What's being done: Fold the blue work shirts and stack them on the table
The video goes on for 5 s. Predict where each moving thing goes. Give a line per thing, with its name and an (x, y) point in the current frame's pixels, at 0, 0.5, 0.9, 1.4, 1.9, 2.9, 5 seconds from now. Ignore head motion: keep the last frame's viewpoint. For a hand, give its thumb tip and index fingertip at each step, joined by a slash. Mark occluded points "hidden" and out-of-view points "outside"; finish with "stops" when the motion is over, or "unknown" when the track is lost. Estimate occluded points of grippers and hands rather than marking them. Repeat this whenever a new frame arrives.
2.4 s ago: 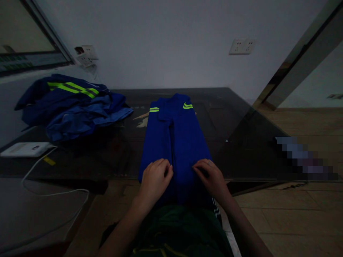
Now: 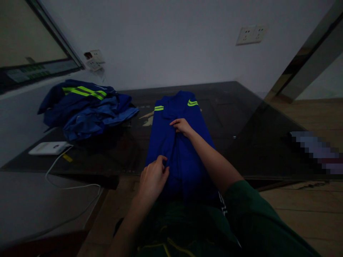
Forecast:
left hand: (166, 167)/(167, 161) (166, 164)/(168, 164) (166, 167)/(167, 161) (162, 180)/(169, 172) (176, 213)/(176, 217) (163, 160)/(166, 157) (167, 109)/(166, 109)
right hand: (175, 127)/(170, 125) (175, 128)/(170, 125) (174, 128)/(169, 125) (174, 128)/(169, 126) (173, 128)/(169, 126) (183, 190)/(179, 186) unknown

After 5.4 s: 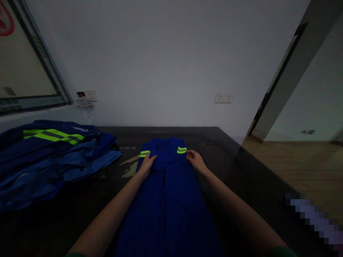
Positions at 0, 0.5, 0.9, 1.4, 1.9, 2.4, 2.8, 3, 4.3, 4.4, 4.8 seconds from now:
blue work shirt with reflective stripes: (166, 196) (170, 184) (166, 182) (164, 180) (163, 183) (168, 192) (168, 195) (169, 195) (167, 202) stops
left hand: (157, 155)/(157, 153) (167, 164)/(170, 156) (196, 214)/(203, 195) (199, 214)/(204, 195) (193, 199)/(199, 190) (153, 156)/(150, 152) (158, 156)/(155, 158) (156, 152)/(152, 155) (158, 176)/(168, 167) (158, 174)/(167, 166) (157, 181)/(169, 174)
right hand: (188, 157)/(186, 153) (183, 141)/(180, 141) (183, 140)/(181, 142) (183, 141)/(181, 140) (174, 142)/(170, 138) (175, 142)/(171, 140) (176, 141)/(175, 136) (179, 147)/(179, 143) (173, 168)/(168, 172) (173, 173)/(169, 177) (173, 170)/(170, 172)

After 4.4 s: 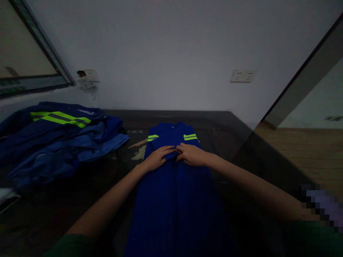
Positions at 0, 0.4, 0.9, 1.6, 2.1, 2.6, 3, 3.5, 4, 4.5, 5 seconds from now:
left hand: (166, 158)/(176, 151) (166, 165)/(178, 159) (168, 171)/(175, 166) (166, 171)/(175, 166) (166, 167)/(172, 164) (158, 143)/(157, 141) (154, 144)/(151, 136) (171, 167)/(175, 166) (176, 167)/(178, 162) (179, 171)/(183, 165) (178, 155)/(179, 156)
right hand: (182, 158)/(178, 162) (182, 156)/(179, 158) (177, 159)/(174, 157) (176, 157)/(175, 158) (178, 152)/(176, 142) (178, 157)/(177, 155) (176, 157)/(175, 156) (177, 156)/(176, 156) (178, 152)/(176, 147) (189, 141)/(189, 136) (182, 137)/(184, 133)

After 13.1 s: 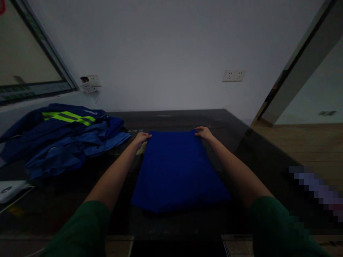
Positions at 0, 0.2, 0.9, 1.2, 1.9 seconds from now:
left hand: (154, 136)/(151, 138) (153, 138)/(150, 139) (159, 148)/(160, 141) (142, 159)/(143, 150) (141, 205)/(142, 187)
right hand: (195, 135)/(195, 130) (195, 137)/(195, 132) (188, 143)/(188, 137) (199, 149)/(199, 142) (223, 196)/(220, 185)

